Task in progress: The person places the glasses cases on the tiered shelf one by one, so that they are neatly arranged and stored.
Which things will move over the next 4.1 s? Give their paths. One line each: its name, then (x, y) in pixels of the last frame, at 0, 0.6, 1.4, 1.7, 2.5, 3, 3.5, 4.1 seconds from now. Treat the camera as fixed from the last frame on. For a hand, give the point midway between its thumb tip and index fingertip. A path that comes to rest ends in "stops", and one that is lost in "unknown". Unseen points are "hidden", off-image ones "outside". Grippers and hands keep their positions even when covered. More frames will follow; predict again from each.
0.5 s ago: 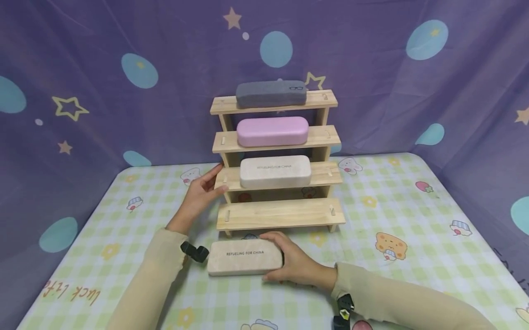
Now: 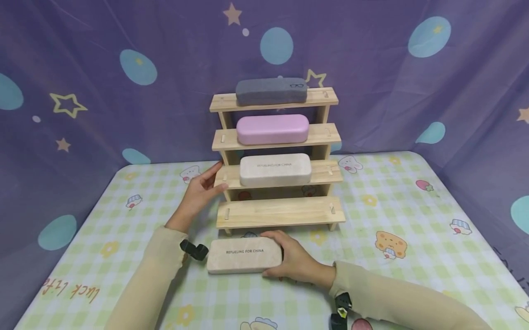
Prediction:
beige glasses case with text: (245, 255) (251, 256) (273, 231) (276, 222) (280, 209) stops
right hand: (254, 254) (261, 254) (285, 230) (287, 220) (290, 206) stops

